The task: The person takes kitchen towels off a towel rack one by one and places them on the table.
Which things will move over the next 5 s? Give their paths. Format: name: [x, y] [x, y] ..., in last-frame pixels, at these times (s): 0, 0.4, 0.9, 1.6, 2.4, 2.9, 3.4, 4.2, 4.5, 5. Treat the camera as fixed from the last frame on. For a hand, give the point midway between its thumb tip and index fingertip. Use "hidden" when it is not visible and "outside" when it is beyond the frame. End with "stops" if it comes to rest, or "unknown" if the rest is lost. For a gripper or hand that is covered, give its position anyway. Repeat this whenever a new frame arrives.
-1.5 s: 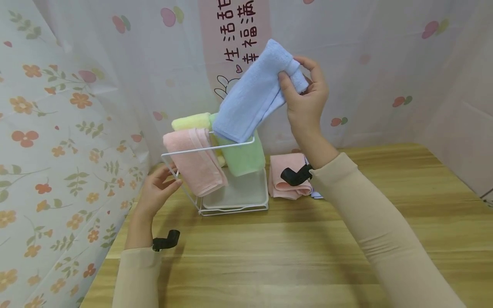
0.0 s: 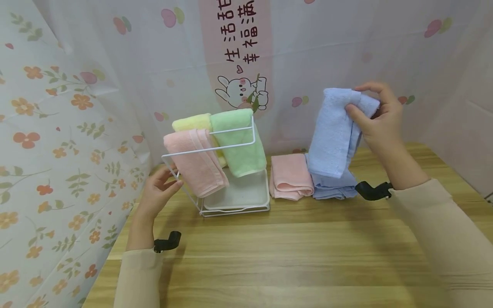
blue towel: [337, 133] [368, 152] [387, 173] [374, 172] [373, 178] [375, 180] [371, 167] [366, 174] stops
right hand: [355, 96] [379, 116] [387, 139] [369, 143] [375, 161] [376, 174] [372, 158] [365, 178] [367, 178] [373, 169]

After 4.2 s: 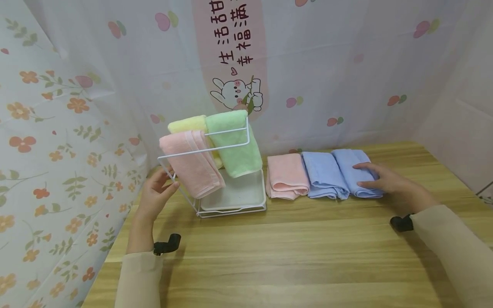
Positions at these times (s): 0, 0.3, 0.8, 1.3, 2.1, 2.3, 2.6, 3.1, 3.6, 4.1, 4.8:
right hand: [359, 177] [362, 176] [367, 168] [335, 159] [262, 134] [246, 129] [223, 127] [202, 128] [191, 135] stops

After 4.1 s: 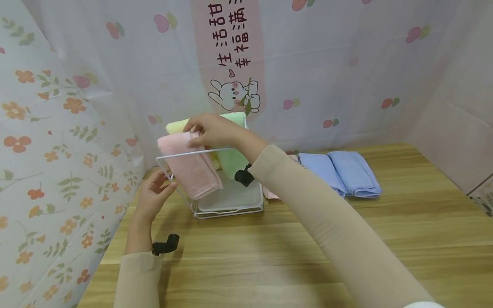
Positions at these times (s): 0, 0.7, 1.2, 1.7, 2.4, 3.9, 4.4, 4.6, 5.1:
pink towel: [190, 164] [193, 163] [192, 160] [190, 152] [189, 143] [221, 104] [252, 91] [267, 88] [291, 118]
right hand: [187, 140] [189, 137] [188, 132] [189, 125] [190, 116] [243, 77] [282, 67] [300, 65] [316, 91]

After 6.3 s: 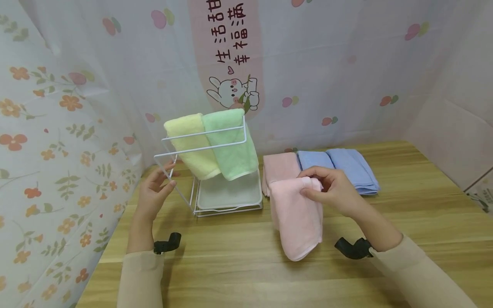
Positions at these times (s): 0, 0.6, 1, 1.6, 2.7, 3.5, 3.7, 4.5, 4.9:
green towel: [231, 144] [231, 144] [231, 144] [231, 144] [231, 144] [231, 144] [231, 144] [228, 136] [226, 121]
right hand: [303, 187] [295, 191] [295, 187] [292, 194] [269, 133] [247, 108] [240, 108] [232, 109] [238, 100]

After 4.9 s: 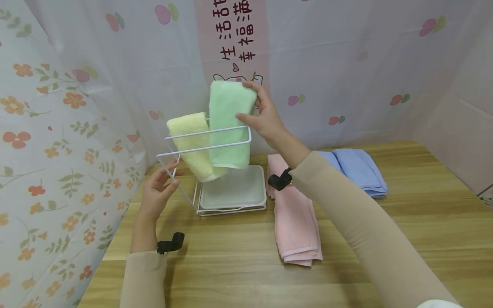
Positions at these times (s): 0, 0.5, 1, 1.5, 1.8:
green towel: [230, 124] [236, 111] [246, 95] [266, 78] [282, 75]
right hand: [242, 98] [251, 88] [267, 82] [294, 68] [310, 66]

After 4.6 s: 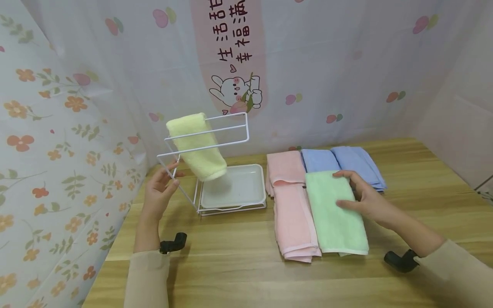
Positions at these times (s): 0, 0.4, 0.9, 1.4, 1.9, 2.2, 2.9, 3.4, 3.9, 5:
right hand: [338, 189] [339, 196] [340, 200] [350, 188] [332, 166] [312, 153] [259, 105] [215, 106] [195, 112] [203, 125]

